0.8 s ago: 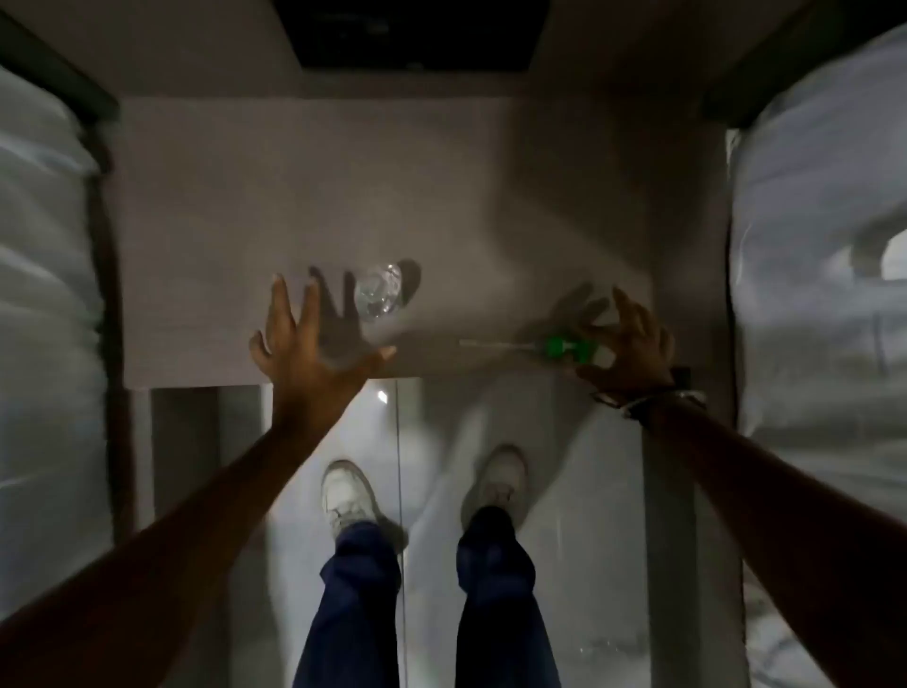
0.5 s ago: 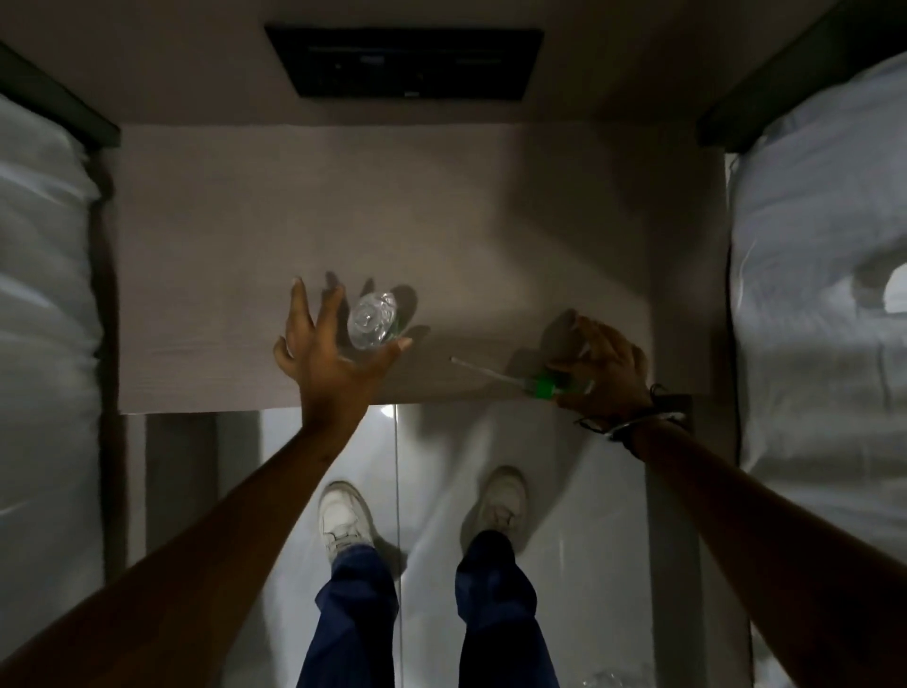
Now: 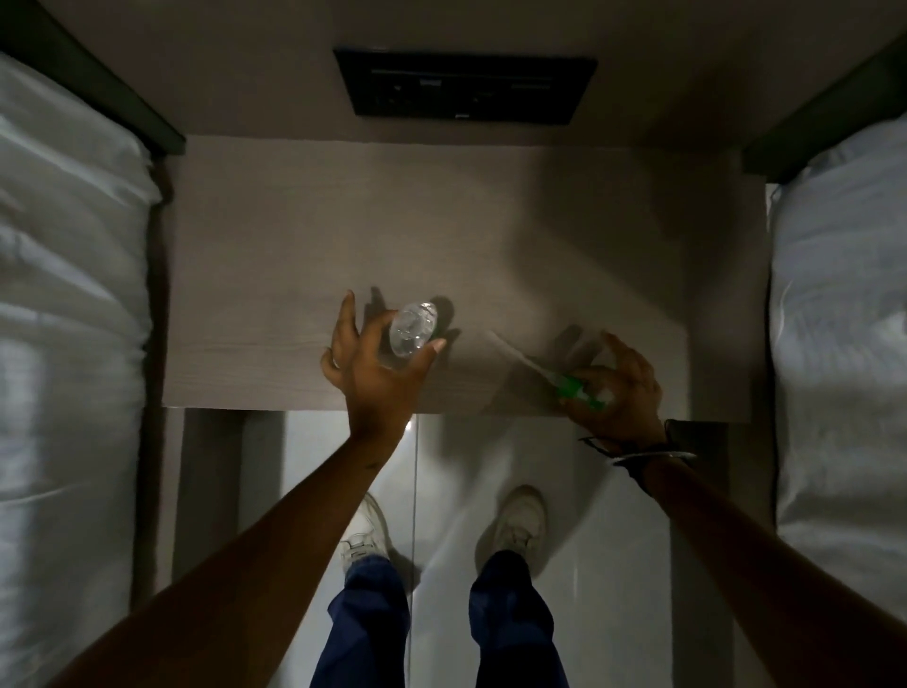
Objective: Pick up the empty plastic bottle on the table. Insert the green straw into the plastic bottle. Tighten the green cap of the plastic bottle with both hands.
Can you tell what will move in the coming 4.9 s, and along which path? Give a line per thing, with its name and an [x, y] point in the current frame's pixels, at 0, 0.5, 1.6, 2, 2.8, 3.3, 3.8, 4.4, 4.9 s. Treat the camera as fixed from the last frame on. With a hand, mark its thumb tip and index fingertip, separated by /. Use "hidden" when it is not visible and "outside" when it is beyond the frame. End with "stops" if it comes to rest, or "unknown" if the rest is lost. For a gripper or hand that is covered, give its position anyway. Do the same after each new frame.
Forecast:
clear plastic bottle: [412, 329] [395, 334] [390, 341] [386, 337] [387, 332] [391, 330] stops
green pump cap with straw: [572, 389] [520, 333] [427, 322] [429, 325] [419, 310] [424, 312] [425, 310] [424, 318] [417, 318]
left hand: [439, 344]/[399, 314] [436, 346]/[408, 312] [434, 347]/[411, 308] [429, 349]/[416, 314] [429, 348]/[421, 301] stops
right hand: [561, 402]/[571, 381] [508, 358]/[524, 323] [405, 355]/[431, 291] [413, 346]/[396, 298] [402, 340]/[410, 307] [386, 358]/[415, 281] [408, 334]/[417, 290] [395, 342]/[422, 288] [402, 345]/[414, 290]

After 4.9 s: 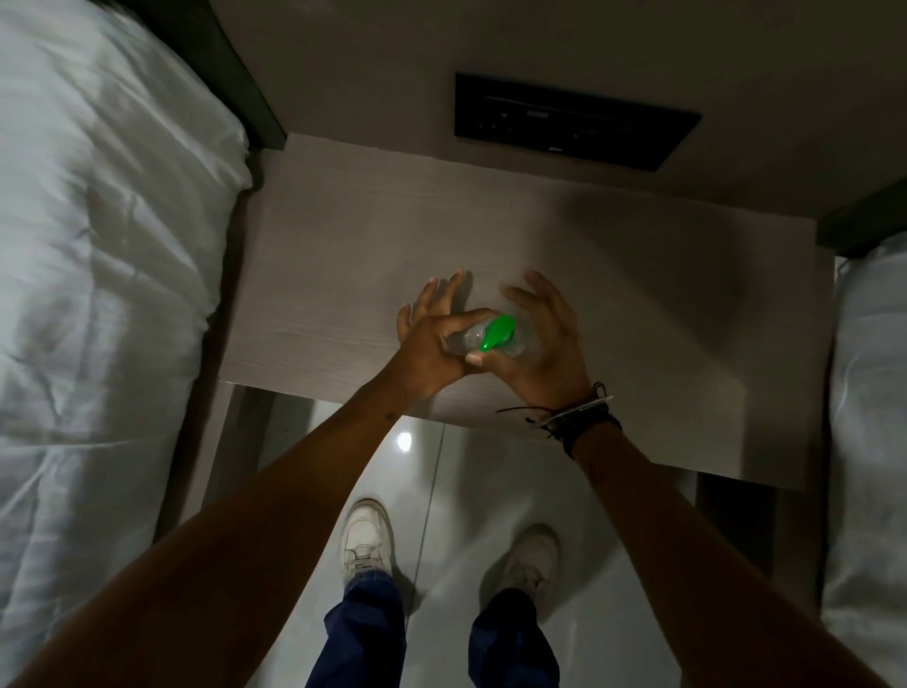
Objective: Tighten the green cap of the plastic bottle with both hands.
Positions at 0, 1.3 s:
right hand: [478, 356]/[499, 304] [494, 329]/[516, 341]

